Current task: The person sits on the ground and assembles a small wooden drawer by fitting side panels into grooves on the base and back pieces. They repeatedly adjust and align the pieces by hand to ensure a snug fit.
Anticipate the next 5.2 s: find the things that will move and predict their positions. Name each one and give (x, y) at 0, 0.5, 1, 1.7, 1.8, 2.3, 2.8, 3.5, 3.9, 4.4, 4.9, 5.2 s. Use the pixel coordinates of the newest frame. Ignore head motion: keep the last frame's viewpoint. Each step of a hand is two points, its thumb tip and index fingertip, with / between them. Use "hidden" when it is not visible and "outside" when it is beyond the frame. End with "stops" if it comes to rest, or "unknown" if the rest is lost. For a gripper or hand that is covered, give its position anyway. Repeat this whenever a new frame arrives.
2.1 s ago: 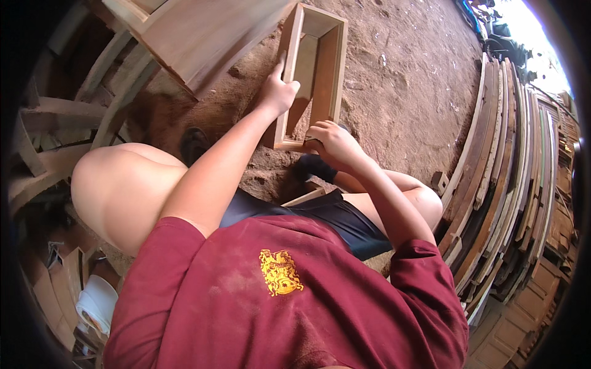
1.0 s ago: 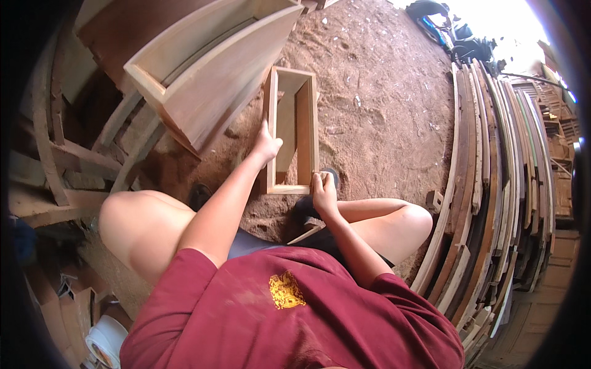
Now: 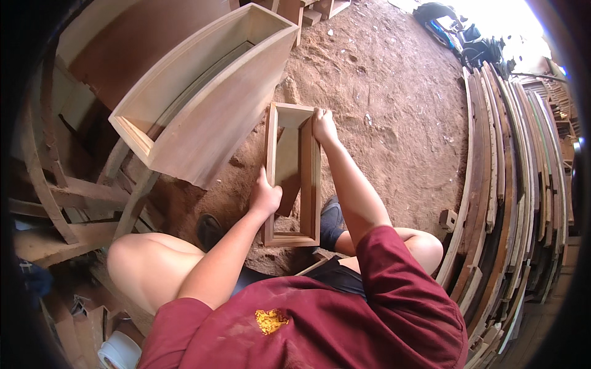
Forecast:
folded piece of sandpaper: (318, 114) (316, 107) (318, 109) (317, 118) (321, 124) (318, 115) (318, 157) (327, 126) (323, 128) (317, 200) stops
left hand: (276, 186)/(263, 163) (277, 187)/(262, 162) (276, 187)/(264, 163) (274, 184)/(260, 159) (275, 185)/(261, 161) (275, 179)/(261, 156) (278, 178)/(266, 156) (281, 179)/(267, 155) (279, 177)/(267, 152) (276, 171)/(266, 141) stops
right hand: (319, 114)/(320, 115) (320, 103)/(321, 106) (320, 105)/(325, 108) (321, 113)/(320, 117) (323, 125)/(322, 127) (321, 107)/(325, 111) (322, 155)/(322, 157) (322, 130)/(323, 126) (320, 132)/(323, 130) (317, 192)/(315, 187) (310, 202)/(318, 190) (315, 197)/(320, 189)

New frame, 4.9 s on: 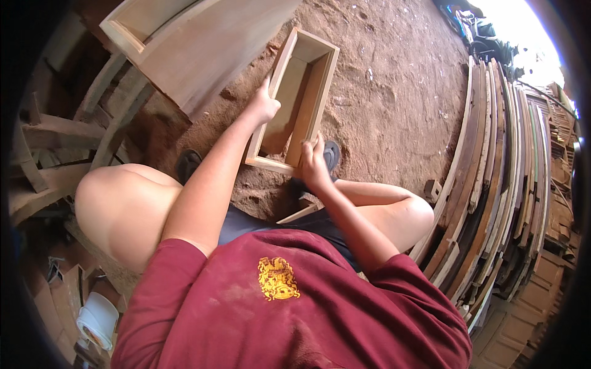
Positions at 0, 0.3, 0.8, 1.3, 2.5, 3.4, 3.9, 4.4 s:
folded piece of sandpaper: (311, 145) (315, 140) (327, 86) (329, 81) (344, 63) (348, 95) (346, 106) (339, 112)
left hand: (274, 104)/(266, 74) (276, 105)/(270, 74) (276, 104)/(269, 76) (273, 106)/(267, 77) (279, 109)/(274, 76) (275, 106)/(269, 77) (280, 100)/(272, 68) (339, 102)/(334, 102)
right hand: (307, 142)/(315, 131) (315, 136)/(319, 130) (333, 78)/(327, 78) (333, 70)/(328, 75) (342, 57)/(345, 58) (357, 87)/(348, 84) (354, 98)/(347, 94) (348, 102)/(348, 97)

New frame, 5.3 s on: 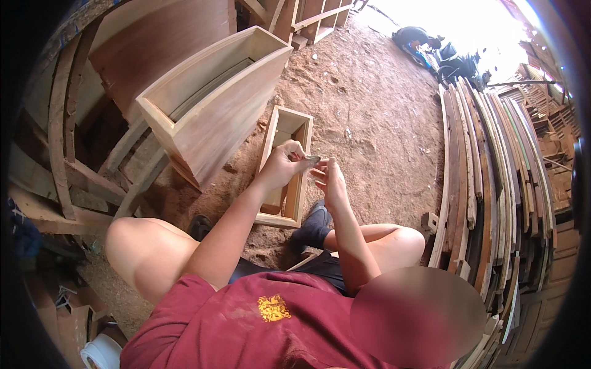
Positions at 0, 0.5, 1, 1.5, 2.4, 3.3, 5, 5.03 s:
folded piece of sandpaper: (309, 161) (321, 164) (311, 157) (310, 128) (309, 139) (308, 137) hidden hidden
left hand: (311, 161)/(303, 162) (313, 182)/(313, 182) (278, 167)/(253, 147) (267, 174)/(260, 163) (265, 175)/(255, 162) (266, 174)/(255, 162) (261, 169)/(257, 158) (257, 170)/(254, 159)
right hand: (332, 159)/(318, 161) (327, 156)/(318, 158) (310, 149)/(313, 159) (313, 118)/(316, 125) (310, 126)/(308, 130) (310, 124)/(307, 127) (312, 115)/(311, 122) (308, 115)/(309, 122)

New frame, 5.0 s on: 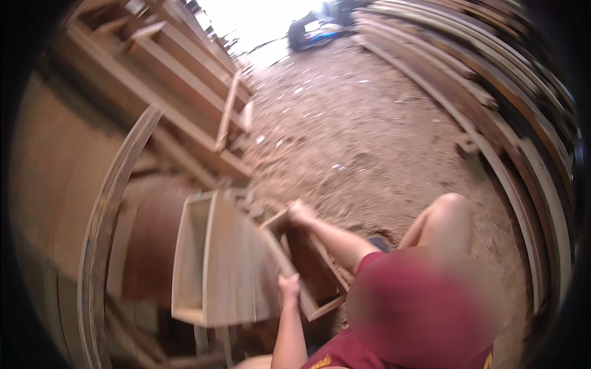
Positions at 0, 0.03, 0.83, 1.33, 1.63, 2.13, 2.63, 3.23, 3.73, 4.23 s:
folded piece of sandpaper: hidden hidden (304, 217) (300, 206) (306, 217) (321, 229) (324, 236) (310, 210) (313, 226) (333, 251)
right hand: (294, 199)/(301, 202) (292, 201)/(299, 203) (296, 208)/(298, 209) (296, 198)/(299, 204) (297, 204)/(301, 209) (315, 221)/(320, 215) (319, 228)/(319, 231) (299, 203)/(304, 212) (308, 214)/(314, 220) (326, 245)/(330, 240)

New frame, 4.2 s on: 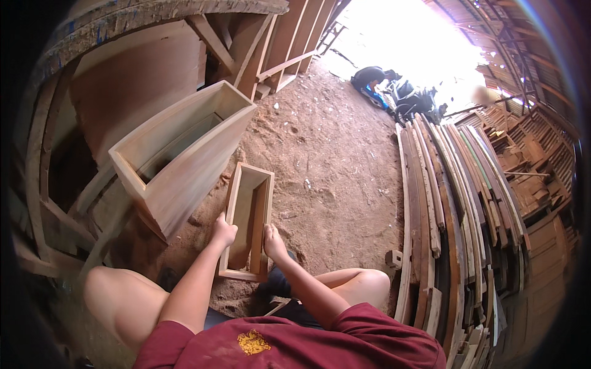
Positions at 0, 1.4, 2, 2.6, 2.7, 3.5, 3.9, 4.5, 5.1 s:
folded piece of sandpaper: (268, 234) (272, 185) (272, 246) (276, 180) (268, 175) (267, 270) (269, 206) (265, 177) (268, 240)
right hand: (269, 225)/(271, 224) (275, 176)/(270, 184) (276, 230)/(264, 237) (276, 169)/(278, 172) (270, 164)/(270, 166) (266, 257)/(270, 247) (273, 198)/(274, 197) (270, 168)/(269, 173) (268, 231)/(267, 225)

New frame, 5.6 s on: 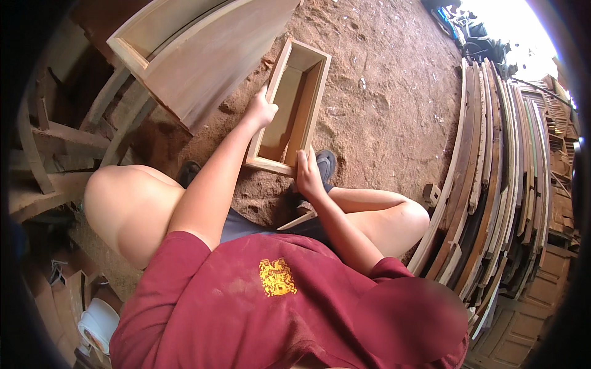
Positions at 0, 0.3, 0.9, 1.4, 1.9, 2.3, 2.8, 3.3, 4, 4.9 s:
folded piece of sandpaper: (303, 163) (314, 109) (315, 116) (313, 128) (326, 62) (326, 111) (308, 168) (305, 162) (325, 147) hidden
left hand: (273, 106)/(263, 86) (273, 105)/(263, 84) (273, 107)/(264, 85) (282, 102)/(266, 87) (280, 108)/(266, 91) (287, 107)/(272, 88) (280, 104)/(267, 87) (281, 103)/(269, 85) (284, 95)/(279, 68) (279, 114)/(261, 80)
right hand: (304, 148)/(305, 138) (316, 102)/(319, 100) (315, 106)/(322, 105) (316, 115)/(310, 112) (332, 51)/(327, 59) (326, 103)/(330, 98) (306, 158)/(312, 148) (302, 156)/(309, 148) (325, 143)/(328, 153) (294, 187)/(295, 181)

